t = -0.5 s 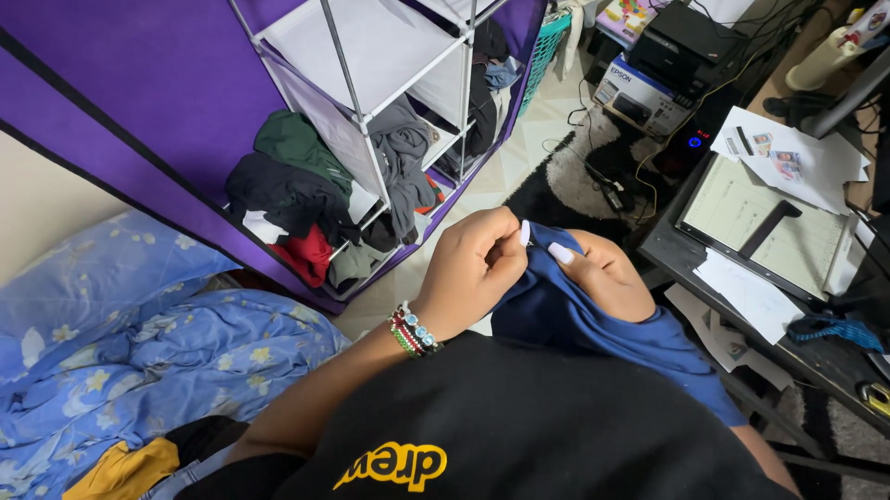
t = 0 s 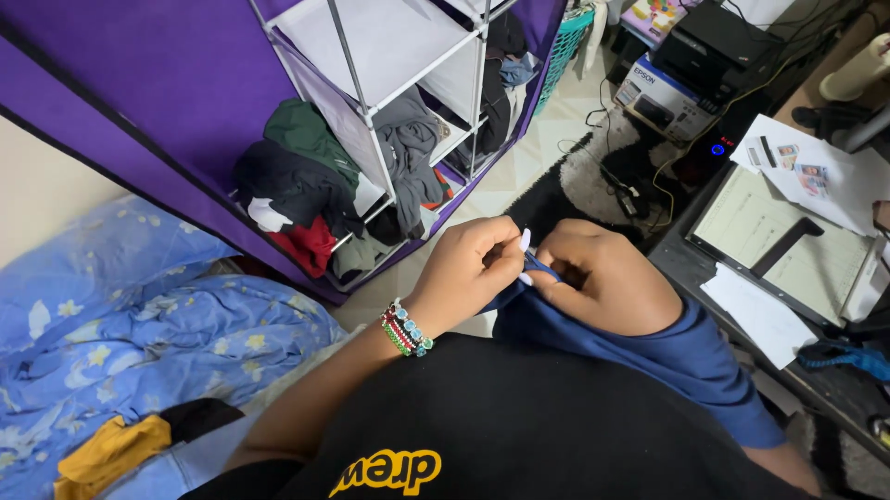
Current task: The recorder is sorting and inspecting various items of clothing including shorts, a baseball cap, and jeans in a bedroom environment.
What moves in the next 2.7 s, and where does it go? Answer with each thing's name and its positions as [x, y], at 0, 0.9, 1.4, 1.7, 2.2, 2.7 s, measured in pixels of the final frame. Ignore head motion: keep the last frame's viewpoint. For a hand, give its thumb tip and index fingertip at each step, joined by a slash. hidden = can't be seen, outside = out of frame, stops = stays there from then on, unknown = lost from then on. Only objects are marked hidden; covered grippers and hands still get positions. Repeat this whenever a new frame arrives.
navy blue shorts: [640, 350] [702, 296] [530, 330] [470, 298] [376, 324] [368, 299]
left hand: [520, 253]/[499, 258] [485, 286]/[481, 293] [552, 249]/[534, 273] [458, 244]/[472, 238] [455, 345]/[468, 309] [430, 291]/[408, 252]
right hand: [532, 279]/[548, 270] [674, 238]/[693, 245] [497, 385]/[495, 370] [465, 314]/[444, 305] [397, 296]/[356, 259] [424, 336]/[378, 271]

